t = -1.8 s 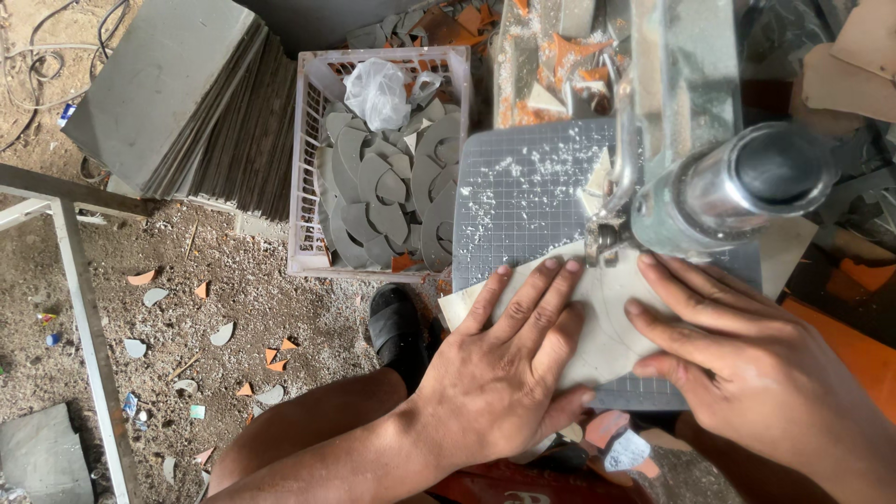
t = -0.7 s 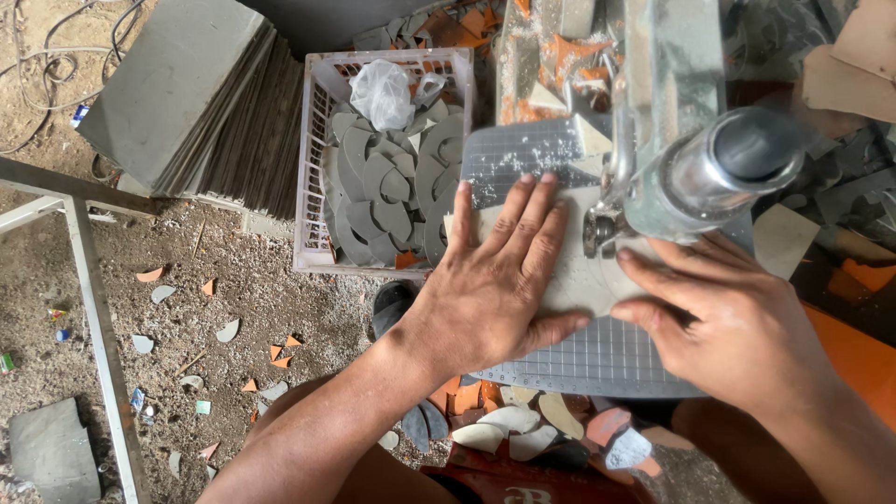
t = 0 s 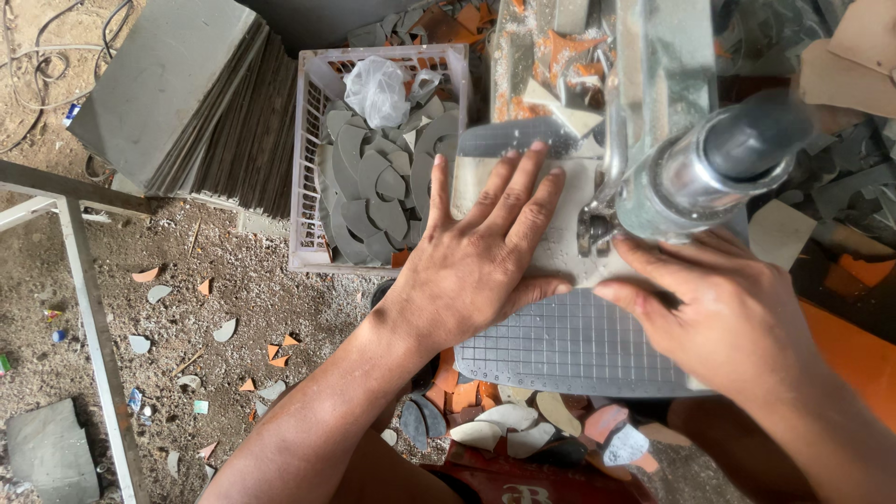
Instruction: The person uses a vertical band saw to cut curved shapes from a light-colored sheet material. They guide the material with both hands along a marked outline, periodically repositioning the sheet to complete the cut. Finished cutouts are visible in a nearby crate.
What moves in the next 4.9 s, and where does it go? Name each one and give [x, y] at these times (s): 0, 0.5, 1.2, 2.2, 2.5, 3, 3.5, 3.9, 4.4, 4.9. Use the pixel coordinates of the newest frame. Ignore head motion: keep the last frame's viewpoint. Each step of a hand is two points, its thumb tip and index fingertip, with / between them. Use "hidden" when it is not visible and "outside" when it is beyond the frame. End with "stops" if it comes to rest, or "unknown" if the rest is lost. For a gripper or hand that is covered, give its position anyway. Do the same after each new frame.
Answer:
light-colored sheet: [577, 227] [575, 206] [574, 178] [590, 148] [581, 124] [498, 222] [484, 262] [476, 257] [513, 315] [508, 308]
left hand: [566, 291]/[554, 169] [555, 271]/[555, 143] [552, 244]/[563, 108] [574, 200]/[578, 137] [566, 180]/[562, 142] [501, 289]/[486, 242] [495, 344]/[483, 219] [484, 344]/[482, 217] [526, 380]/[504, 282] [563, 359]/[519, 272]
right hand: [610, 290]/[623, 248] [630, 299]/[638, 256] [619, 274]/[641, 245] [656, 268]/[646, 266] [640, 280]/[661, 263] [651, 296]/[643, 265] [659, 287]/[648, 265] [655, 285]/[651, 261] [642, 275]/[645, 259] [638, 273]/[652, 263]

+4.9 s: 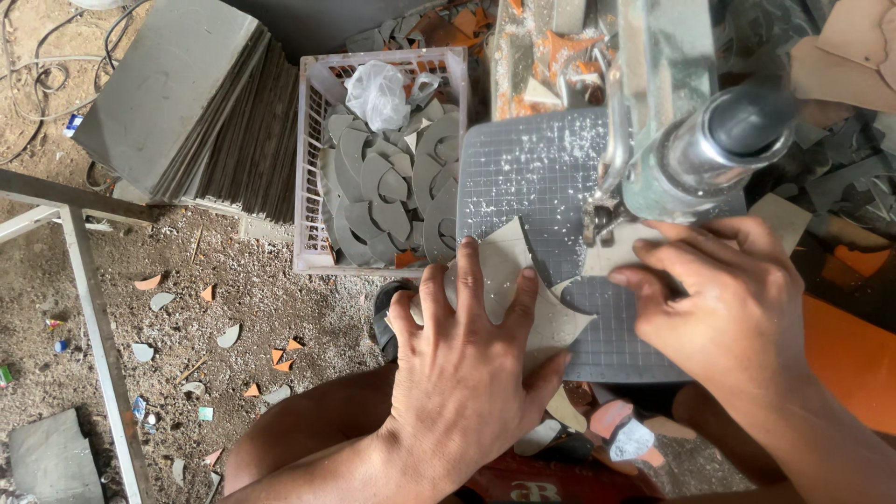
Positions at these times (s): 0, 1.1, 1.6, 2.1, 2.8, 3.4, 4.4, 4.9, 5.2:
light-colored sheet: [507, 301] [505, 240] [505, 227] [503, 216] [532, 301] [537, 268] [542, 213] [534, 220] [535, 218]
jagged light-colored offcut strip: [613, 253] [624, 237] [627, 231] [624, 230] [530, 226] [530, 226] hidden hidden hidden
left hand: [562, 350]/[516, 265] [561, 288]/[519, 209] [562, 280]/[524, 201] [562, 275]/[521, 196] [550, 415]/[528, 292] [507, 374]/[542, 282] [531, 294]/[561, 224] [559, 284]/[566, 212] [545, 322]/[563, 230]
right hand: [634, 264]/[646, 254] [640, 240]/[644, 234] [633, 238]/[629, 232] [630, 247]/[632, 230] [628, 345]/[617, 320] [639, 312]/[623, 293] [615, 269]/[624, 256] [621, 254]/[627, 236] [624, 257]/[634, 235]

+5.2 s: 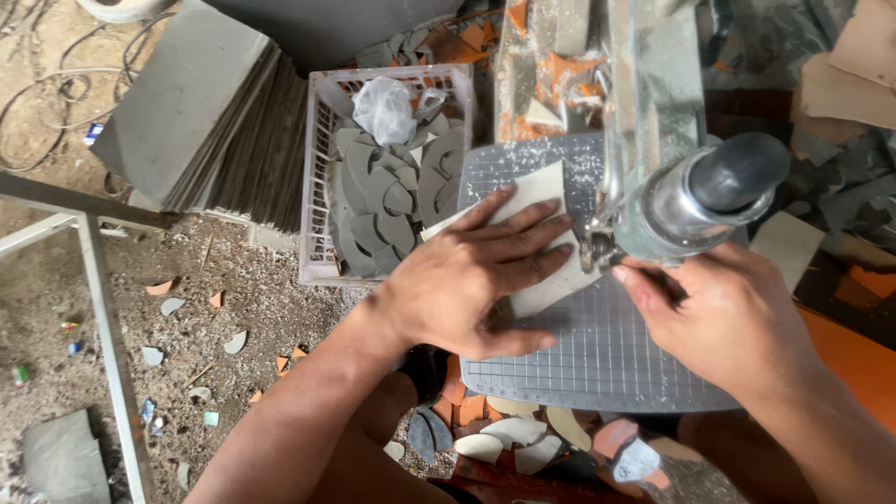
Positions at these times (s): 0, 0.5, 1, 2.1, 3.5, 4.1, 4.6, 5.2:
light-colored sheet: [535, 241] [529, 250] [535, 251] [541, 258] [593, 377] [604, 345] [597, 340] [598, 338]
left hand: [543, 345]/[562, 254] [488, 334]/[526, 250] [488, 305]/[527, 252] [506, 322]/[533, 254] [615, 444]/[552, 345] [535, 388]/[542, 347] [525, 391]/[535, 346] [522, 378]/[533, 341]
right hand: [623, 281]/[633, 260] [625, 278]/[647, 262] [625, 274]/[651, 273] [637, 253]/[635, 244] [630, 384]/[622, 340] [604, 429]/[633, 329] [608, 433]/[627, 328] [601, 423]/[625, 330]

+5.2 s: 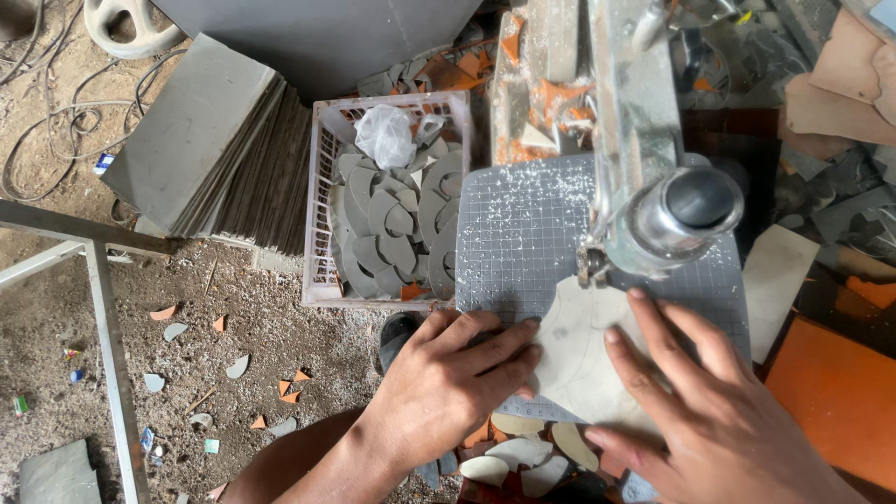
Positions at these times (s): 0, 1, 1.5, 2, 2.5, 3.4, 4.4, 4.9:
light-colored sheet: [594, 353] [593, 324] [592, 313] [595, 294] [590, 277] [566, 241] [548, 228] [543, 224]
left hand: [519, 393]/[529, 356] [535, 373]/[525, 342] [531, 354]/[523, 336] [539, 338]/[532, 326] [550, 322]/[531, 308] [563, 308]/[536, 301] [523, 296]/[530, 273] [542, 297]/[520, 285]
right hand: [599, 438]/[621, 344] [606, 407]/[618, 312] [606, 392]/[617, 299] [616, 369]/[621, 275] [621, 341]/[620, 268] [648, 286]/[645, 274] [666, 257]/[672, 239] [683, 208]/[690, 230]

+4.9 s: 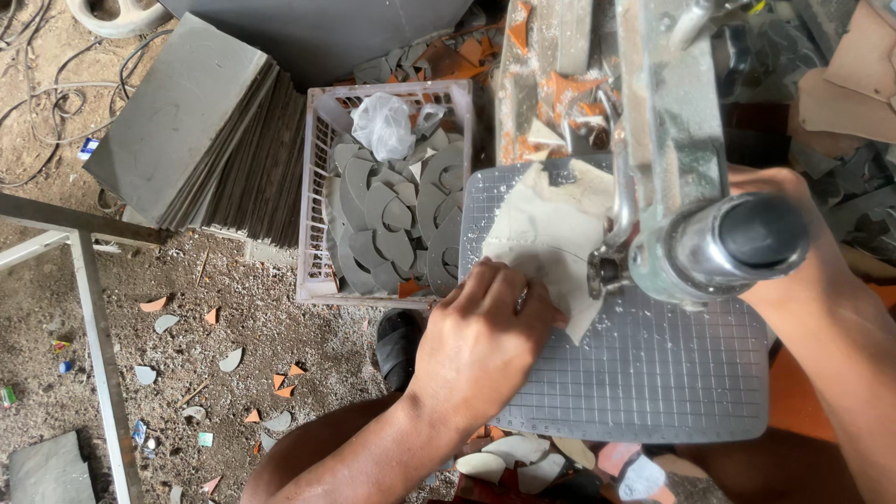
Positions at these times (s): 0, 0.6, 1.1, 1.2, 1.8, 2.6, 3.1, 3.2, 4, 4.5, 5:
light-colored sheet: [557, 235] [560, 220] [603, 271] [616, 286] [678, 358] [670, 360] [674, 353] [673, 350] [668, 325] [666, 314] [677, 307]
small curved light-colored cutout: hidden [558, 277] [564, 334] [565, 331] [572, 319] [581, 315] [586, 310] [586, 307] [571, 286] [568, 273] [574, 267]
left hand: [556, 313]/[533, 300] [549, 305]/[543, 296] [547, 358]/[540, 324] [548, 363]/[542, 322] [566, 360]/[554, 325] [570, 354]/[567, 319] [560, 350]/[575, 314] [562, 349]/[575, 311] [559, 325]/[570, 295] [564, 313]/[571, 284] [569, 309]/[571, 279]
right hand: [705, 222]/[712, 245] [671, 211]/[686, 240] [694, 336]/[705, 292] [659, 337]/[683, 286] [644, 423]/[663, 366] [634, 392]/[663, 327] [634, 385]/[666, 329] [633, 380]/[664, 323] [636, 355]/[669, 296] [636, 341]/[669, 295] [635, 328]/[663, 272]

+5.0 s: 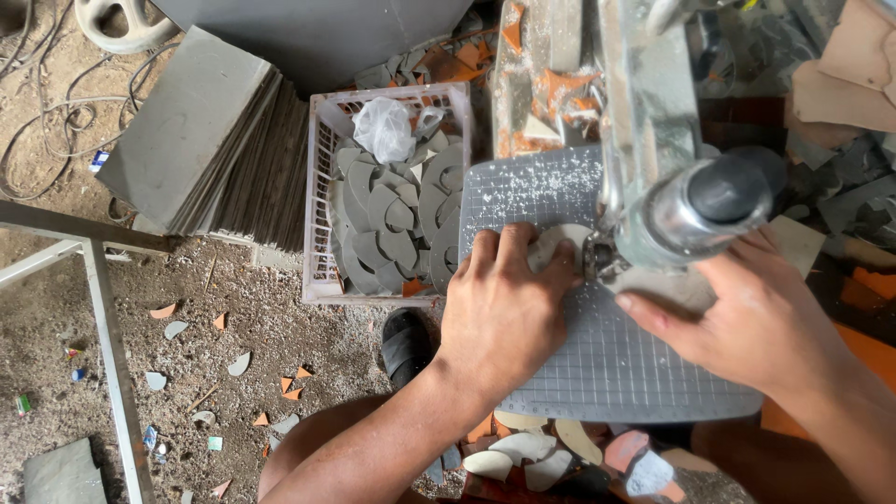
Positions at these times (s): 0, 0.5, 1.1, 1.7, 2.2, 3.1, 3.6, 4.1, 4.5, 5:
light-colored sheet: [664, 283] [675, 314] [647, 282] [638, 285] [638, 286] [655, 302] [648, 309] [639, 302] [623, 329] [621, 342]
small curved light-colored cutout: [564, 248] [586, 404] hidden hidden hidden hidden hidden hidden hidden hidden
left hand: [561, 288]/[562, 260] [566, 398]/[553, 353] [574, 356]/[574, 288] [569, 346]/[564, 289] [569, 340]/[562, 278] [561, 316]/[565, 265] [561, 338]/[549, 279] [555, 337]/[546, 280] [573, 376]/[557, 348] [597, 408]/[548, 345]
right hand: [625, 306]/[650, 250] [640, 366]/[652, 290] [628, 314]/[655, 264] [629, 320]/[658, 308] [609, 311]/[615, 285] [657, 356]/[688, 323] [618, 363]/[670, 285] [599, 349]/[659, 280] [632, 414]/[663, 305] [678, 418]/[653, 342]

